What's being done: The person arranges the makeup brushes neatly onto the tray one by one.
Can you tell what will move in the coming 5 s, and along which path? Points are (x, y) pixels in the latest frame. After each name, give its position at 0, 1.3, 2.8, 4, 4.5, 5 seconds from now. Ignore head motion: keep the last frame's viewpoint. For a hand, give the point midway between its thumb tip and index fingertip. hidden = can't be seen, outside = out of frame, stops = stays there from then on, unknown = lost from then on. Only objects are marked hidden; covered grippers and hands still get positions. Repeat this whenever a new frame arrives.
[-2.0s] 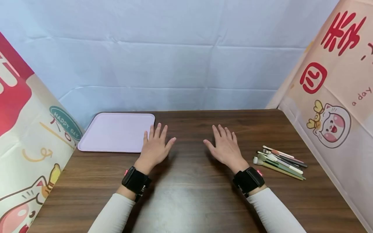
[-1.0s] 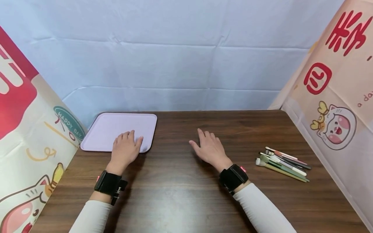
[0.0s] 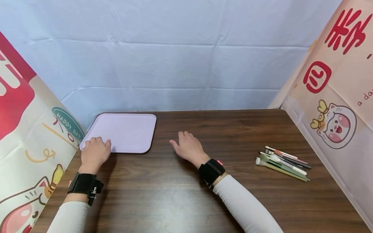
lavender plastic tray: (120, 133) (120, 133) (125, 134) (142, 140) (150, 143) (160, 147)
left hand: (109, 141) (89, 148) (89, 150) (104, 154) (113, 158) (124, 161)
right hand: (180, 137) (160, 140) (159, 149) (178, 156) (190, 161) (202, 165)

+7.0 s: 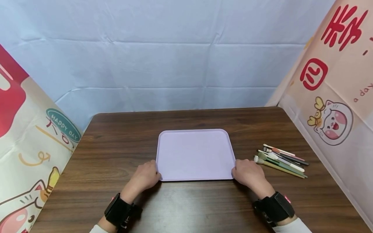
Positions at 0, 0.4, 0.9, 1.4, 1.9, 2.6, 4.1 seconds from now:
olive-yellow makeup brush: (280, 168) (280, 168) (280, 168) (280, 168) (280, 168) (280, 168) (268, 168)
right hand: (241, 171) (241, 171) (248, 167) (267, 168) (279, 168) (281, 167) (268, 166)

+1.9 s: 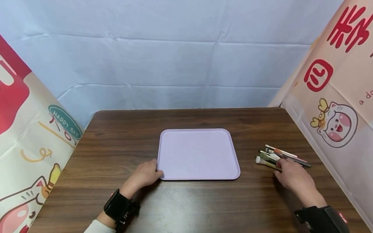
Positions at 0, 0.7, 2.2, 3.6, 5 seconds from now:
olive-yellow makeup brush: (282, 170) (282, 169) (271, 169) (224, 158) (182, 155)
right hand: (281, 169) (283, 168) (270, 167) (227, 155) (187, 152)

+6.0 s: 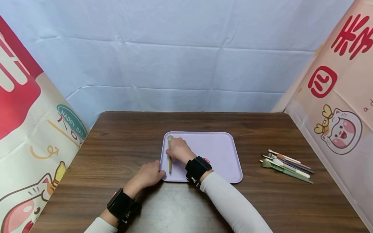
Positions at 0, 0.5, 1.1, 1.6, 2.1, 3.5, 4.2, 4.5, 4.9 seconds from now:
right hand: (175, 153) (174, 152) (172, 152) (172, 152) (176, 148) (213, 150) (231, 152) (242, 156) (255, 159)

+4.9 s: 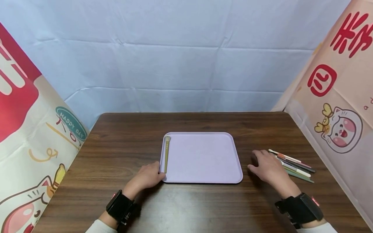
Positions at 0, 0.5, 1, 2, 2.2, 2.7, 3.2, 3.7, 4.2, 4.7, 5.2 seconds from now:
dark green makeup brush: (287, 172) (287, 172) (287, 172) (288, 173) (288, 173) (288, 174) (285, 173) (280, 173) (274, 170) (265, 169) (260, 166)
right hand: (256, 159) (268, 162) (278, 166) (289, 172) (289, 172) (290, 173) (286, 172) (281, 169) (274, 167) (266, 165) (259, 163)

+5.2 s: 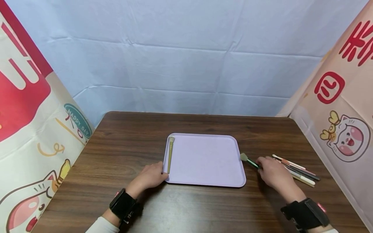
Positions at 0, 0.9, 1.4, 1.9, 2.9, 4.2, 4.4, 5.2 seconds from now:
dark green makeup brush: (263, 171) (242, 166) (232, 163) (221, 161) (202, 160) (183, 157) (181, 157) (178, 157)
right hand: (262, 168) (241, 162) (232, 161) (224, 159) (206, 156) (188, 153) (186, 153) (183, 154)

